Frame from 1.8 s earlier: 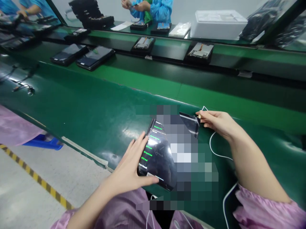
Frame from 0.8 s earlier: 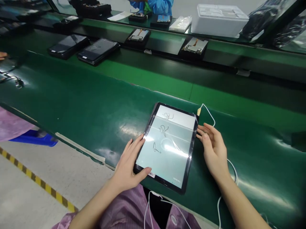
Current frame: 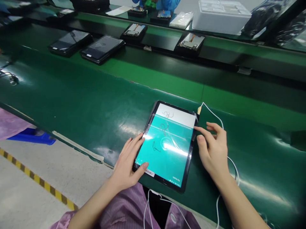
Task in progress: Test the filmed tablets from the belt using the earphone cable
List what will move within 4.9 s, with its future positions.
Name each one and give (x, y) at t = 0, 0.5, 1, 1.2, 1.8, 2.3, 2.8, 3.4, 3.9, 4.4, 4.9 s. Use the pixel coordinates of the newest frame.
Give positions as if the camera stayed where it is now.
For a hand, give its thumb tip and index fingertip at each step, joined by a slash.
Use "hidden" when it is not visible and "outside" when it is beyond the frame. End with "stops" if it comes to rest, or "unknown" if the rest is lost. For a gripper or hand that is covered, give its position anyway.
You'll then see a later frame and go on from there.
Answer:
black tablet with protective film: (167, 145) (166, 145) (166, 146) (167, 146) (165, 146) (167, 142) (167, 142) (169, 145) (166, 146) (164, 153) (164, 149)
white earphone cable: (233, 163) (233, 163) (233, 163) (233, 163) (233, 163) (233, 163) (233, 163) (233, 163) (233, 163) (211, 150) (211, 149)
left hand: (146, 161)/(145, 138) (142, 156)/(143, 136) (141, 152)/(142, 135) (142, 155)/(141, 135) (142, 153)/(143, 133) (153, 134)/(159, 126) (151, 134)/(156, 122) (150, 131)/(150, 115) (149, 132)/(150, 115) (153, 154)/(148, 128) (156, 138)/(156, 119)
right hand: (198, 136)/(191, 127) (200, 141)/(191, 123) (200, 139)/(192, 126) (201, 139)/(193, 127) (212, 128)/(202, 125) (211, 130)/(201, 127) (211, 130)/(200, 127) (222, 132)/(206, 129) (212, 128)/(204, 125) (191, 107)/(194, 114) (189, 108)/(194, 113)

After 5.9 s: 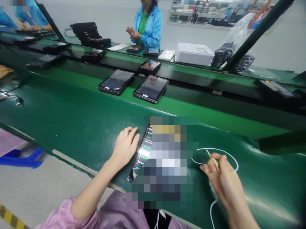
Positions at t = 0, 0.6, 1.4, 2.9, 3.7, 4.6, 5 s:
black tablet with protective film: (157, 159) (173, 171) (215, 222) (241, 157) (227, 154) (209, 97) (220, 97)
black tablet with protective film: (151, 88) (151, 88) (151, 88) (151, 88) (199, 92) (159, 150) (162, 153)
white earphone cable: (210, 162) (219, 164) (251, 185) hidden outside (259, 196) (260, 178)
left hand: (139, 136)/(141, 132) (150, 155)/(148, 150) (162, 179)/(168, 163) (200, 146)/(196, 140) (185, 96)/(183, 98) (141, 170)/(141, 162) (144, 183)/(136, 184)
right hand: (221, 154)/(210, 156) (197, 163)/(186, 160) (233, 181)/(211, 172) outside/(257, 228) (234, 203)/(216, 189) (220, 119)/(213, 113) (229, 157)/(230, 157)

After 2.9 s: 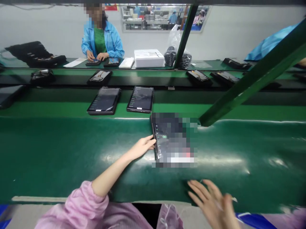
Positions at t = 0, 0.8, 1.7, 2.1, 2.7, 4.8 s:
black tablet with protective film: (172, 139) (170, 139) (158, 98) (160, 97) (160, 97) hidden
black tablet with protective film: (141, 99) (150, 96) (122, 155) (130, 156) (132, 156) (137, 144)
white earphone cable: hidden (206, 193) (198, 159) (195, 146) (183, 137) hidden
left hand: (155, 138)/(155, 134) (143, 100)/(143, 102) (108, 177)/(113, 170) (117, 186)/(113, 190) (119, 113)/(124, 111) (132, 195)/(120, 159)
right hand: (216, 189)/(197, 182) (186, 171)/(178, 166) (173, 111)/(168, 108) (176, 139)/(181, 139) (168, 127)/(169, 130) unknown

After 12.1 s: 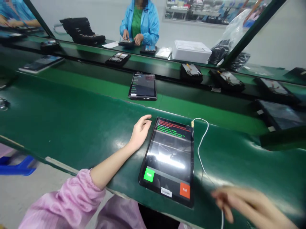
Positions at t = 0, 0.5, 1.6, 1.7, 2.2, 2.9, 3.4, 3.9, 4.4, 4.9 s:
black tablet with protective film: (143, 86) (148, 86) (93, 152) stops
white earphone cable: (201, 159) (203, 167) (206, 176) (207, 178) (209, 179) (204, 161) (202, 154) (201, 148) stops
left hand: (150, 122)/(151, 118) (142, 87)/(143, 90) (69, 187)/(69, 189) (68, 188)/(59, 204) (147, 168)/(146, 150) (166, 199)/(148, 147) (164, 170)/(154, 141) (164, 200)/(150, 149) (166, 200)/(151, 150) (149, 162)/(143, 145)
right hand: (216, 190)/(207, 197) (191, 118)/(191, 127) (183, 123)/(190, 128) (183, 123)/(190, 128) (184, 123)/(190, 127) (186, 124)/(189, 126) (186, 124)/(189, 126) (187, 123)/(187, 125) (186, 123)/(189, 127) (187, 119)/(189, 128)

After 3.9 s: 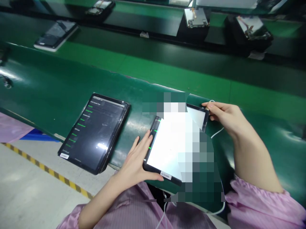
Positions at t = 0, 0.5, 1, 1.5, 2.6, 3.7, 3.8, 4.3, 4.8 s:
white earphone cable: (215, 135) (217, 136) (215, 137) (216, 137) (216, 137) (218, 137) (217, 140) (219, 173) (219, 173)
left hand: (163, 180)/(151, 134) (165, 180)/(152, 135) (150, 146)/(145, 128) (163, 161)/(147, 128) (151, 155)/(148, 130) (155, 138)/(161, 126) (154, 140)/(159, 123) (153, 137)/(155, 118) (153, 138)/(151, 115)
right hand: (202, 104)/(202, 107) (200, 104)/(203, 109) (203, 98)/(203, 111) (203, 99)/(203, 111) (198, 103)/(205, 111) (199, 104)/(204, 110) (201, 103)/(205, 109) (228, 134)/(219, 129) (229, 133)/(217, 128)

